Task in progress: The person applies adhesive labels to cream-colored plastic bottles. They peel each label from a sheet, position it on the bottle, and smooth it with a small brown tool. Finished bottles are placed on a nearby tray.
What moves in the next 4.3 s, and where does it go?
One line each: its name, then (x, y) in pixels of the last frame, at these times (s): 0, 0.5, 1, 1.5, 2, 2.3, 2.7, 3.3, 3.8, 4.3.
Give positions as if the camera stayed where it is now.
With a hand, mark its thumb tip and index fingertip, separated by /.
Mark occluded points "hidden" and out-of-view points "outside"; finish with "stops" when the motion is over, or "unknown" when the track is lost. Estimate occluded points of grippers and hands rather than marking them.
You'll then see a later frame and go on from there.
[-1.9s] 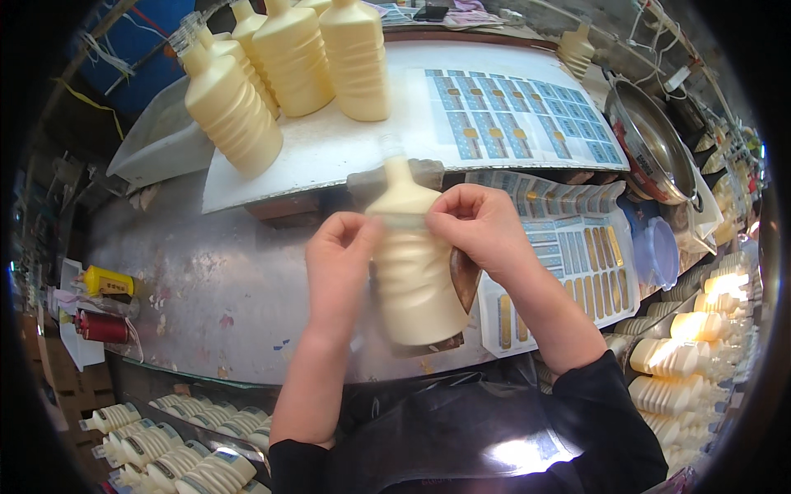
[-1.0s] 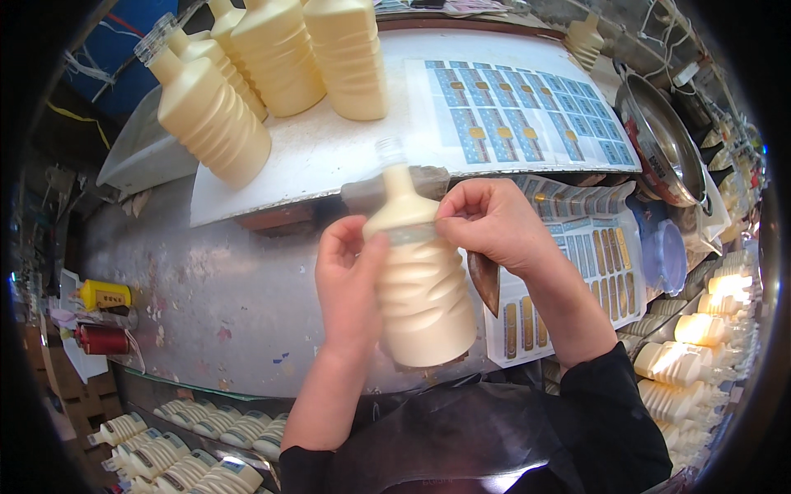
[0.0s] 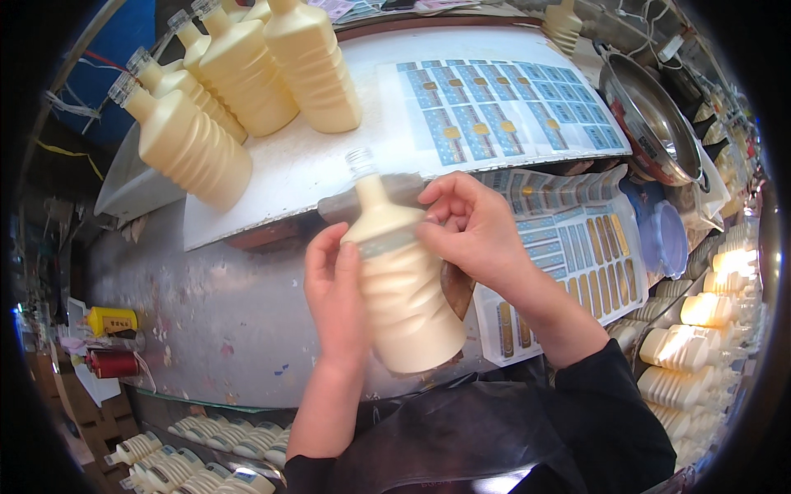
small brown scraper: (457, 287) (456, 287) (457, 289) (461, 280) (444, 296) (447, 293) (462, 304) (470, 301) (481, 280) (464, 288)
blue strip label: (387, 242) (390, 242) (390, 242) (387, 243) (379, 249) (379, 248) (376, 249) (383, 249) (403, 239) (397, 242)
left hand: (346, 244)/(345, 227) (362, 237)/(353, 227) (359, 238)/(352, 228) (344, 238)/(344, 224) (359, 243)/(348, 225) (361, 243)/(348, 225) (310, 253)/(349, 233) (302, 261)/(355, 236) (316, 252)/(372, 222) (357, 239)/(370, 226)
right hand: (421, 227)/(423, 204) (412, 224)/(411, 213) (411, 226)/(411, 213) (421, 219)/(404, 213) (403, 227)/(393, 220) (404, 223)/(392, 214) (428, 240)/(407, 222) (434, 230)/(410, 223) (442, 212)/(421, 214) (422, 226)/(408, 213)

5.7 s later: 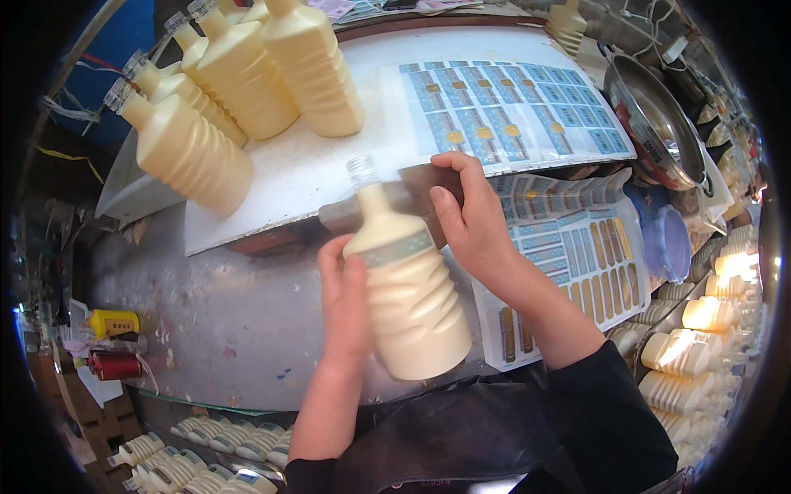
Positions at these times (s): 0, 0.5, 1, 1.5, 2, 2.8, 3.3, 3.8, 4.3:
cream plastic bottle: (405, 288) (410, 286) (420, 286) (419, 288) (411, 283) (402, 280) (419, 273) (402, 284) (396, 282)
small brown scraper: (431, 198) (425, 198) (377, 190) (362, 193) (427, 186) (409, 193) (415, 192) (419, 191) (571, 184)
blue strip label: (394, 251) (392, 250) (398, 244) (398, 244) (399, 245) (384, 243) (384, 244) (383, 244) (375, 242)
left hand: (353, 254)/(354, 238) (400, 284)/(356, 234) (425, 276)/(361, 233) (421, 269)/(362, 232) (355, 247)/(366, 230) (418, 293)/(343, 250) (420, 293)/(375, 255) (408, 296)/(340, 246) (410, 337)/(343, 288)
right hand: (437, 190)/(436, 158) (435, 185)/(432, 151) (386, 205)/(377, 165) (382, 207)/(369, 172) (436, 189)/(431, 157) (426, 185)/(422, 153) (336, 228)/(332, 215) (432, 188)/(434, 157) (577, 150)/(570, 144)

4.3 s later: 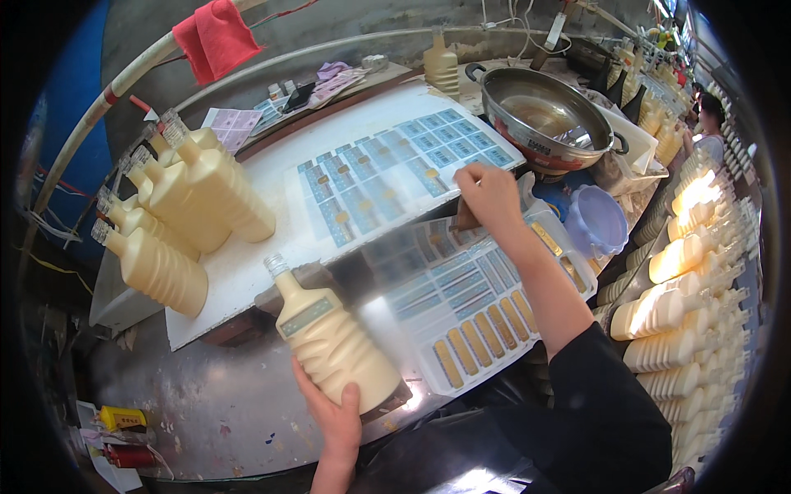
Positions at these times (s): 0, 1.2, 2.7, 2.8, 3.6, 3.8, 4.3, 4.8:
small brown scraper: (467, 215) hidden (422, 403) (422, 403) (422, 405) (422, 405) (424, 404) (412, 392)
blue rectangular label: (477, 164) (349, 391) stops
left hand: (353, 385)/(293, 357) (347, 379)/(313, 363) (355, 390)/(312, 366) (355, 391)/(312, 366) (355, 388)/(313, 365) (356, 389)/(313, 366) (358, 390)/(312, 366) (358, 390)/(306, 368)
right hand: (461, 184)/(456, 180) (393, 405)/(378, 395) (373, 378)/(384, 336) (373, 378)/(384, 336) (373, 381)/(387, 335) (372, 382)/(386, 337) (376, 377)/(387, 339) (370, 396)/(353, 388)

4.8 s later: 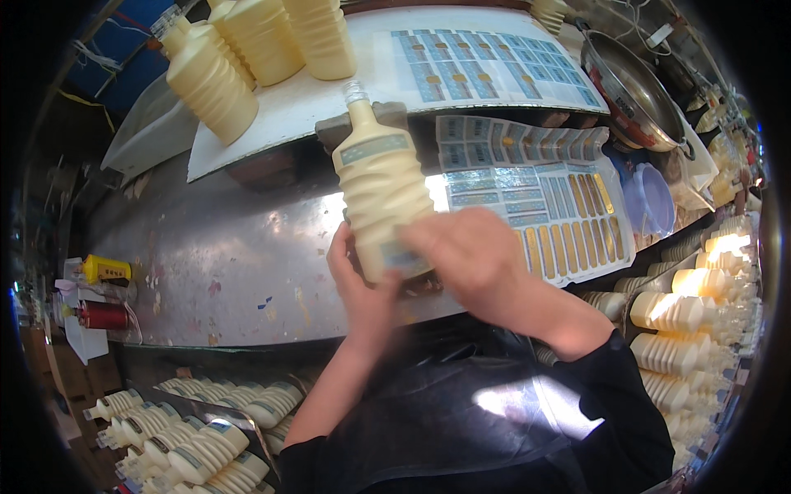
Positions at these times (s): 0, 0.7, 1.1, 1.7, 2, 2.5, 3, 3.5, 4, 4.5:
small brown scraper: (452, 280) (445, 246) (422, 250) (412, 246) (407, 243) (446, 233) (403, 250) (439, 237) (529, 278) hidden
gold strip label: (488, 256) (488, 256) (488, 256) (488, 256) (488, 256) (488, 256) (488, 256) (488, 256) (488, 256) (488, 279)
left hand: (397, 259)/(342, 223) (381, 243)/(343, 215) (379, 243)/(347, 217) (334, 244)/(351, 223) (359, 253)/(346, 227) (382, 255)/(346, 227) (396, 273)/(348, 235) (386, 266)/(348, 236) (391, 266)/(378, 229) (417, 289)/(414, 266)
right hand: (424, 258)/(415, 237) (449, 242)/(459, 216) (450, 269)/(435, 254) (378, 308)/(372, 306) (401, 253)/(411, 236) (452, 229)/(457, 208) (419, 290)/(408, 276) (443, 223)/(444, 201) (521, 232)/(511, 243) (491, 308)/(490, 294)

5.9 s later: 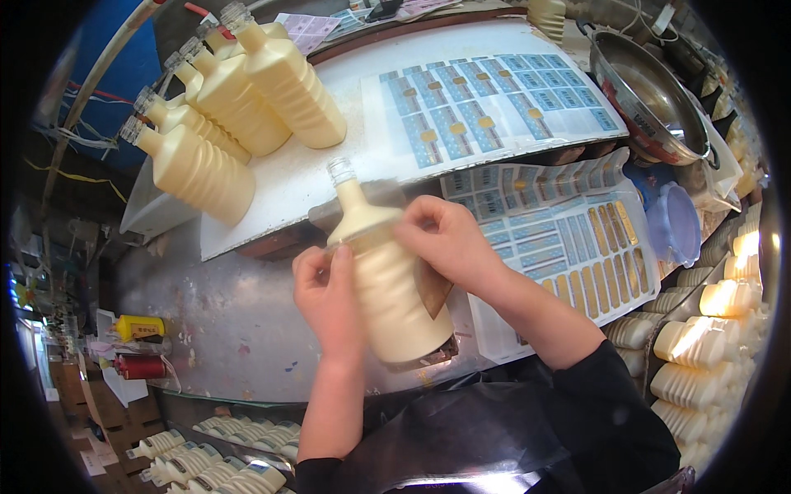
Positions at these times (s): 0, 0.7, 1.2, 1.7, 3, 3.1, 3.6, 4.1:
small brown scraper: (431, 289) (427, 294) (427, 294) (454, 274) (437, 285) (434, 288) (435, 289) (445, 262)
left hand: (341, 250)/(335, 253) (335, 255)/(331, 254) (336, 254)/(332, 255) (338, 252)/(327, 233) (362, 250)/(338, 231) stops
right hand: (397, 229)/(404, 234) (395, 231)/(402, 239) (393, 232)/(403, 238) (409, 210)/(401, 207) (391, 226)/(391, 213) (387, 233)/(392, 216) (385, 238)/(392, 215) (421, 203)/(405, 212)

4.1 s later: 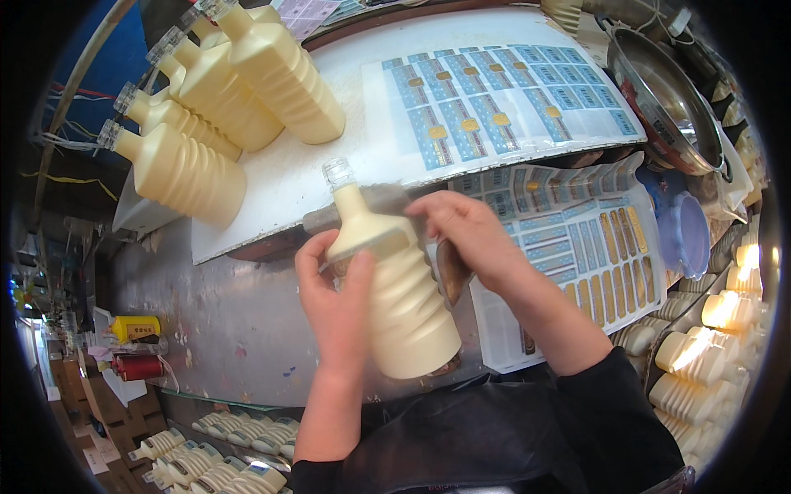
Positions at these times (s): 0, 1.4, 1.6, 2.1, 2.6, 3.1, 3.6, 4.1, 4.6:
small brown scraper: (452, 272) (444, 336) (441, 349) (457, 315) (455, 294) (441, 302) stops
gold strip label: (373, 249) (361, 255) (355, 258) (372, 253) (384, 245) (375, 248) stops
left hand: (363, 255)/(336, 235) (339, 276)/(347, 244) (331, 277)/(348, 245) (368, 279)/(347, 245) (366, 262)/(333, 234) (340, 248)/(345, 235) (350, 249)/(339, 233) (318, 244)/(337, 235) (336, 244)/(338, 234)
right hand: (427, 206)/(409, 215) (414, 270)/(404, 244) (410, 279)/(408, 244) (412, 255)/(406, 218) (402, 247)/(406, 213) (387, 252)/(404, 214) (381, 254)/(403, 215) stops

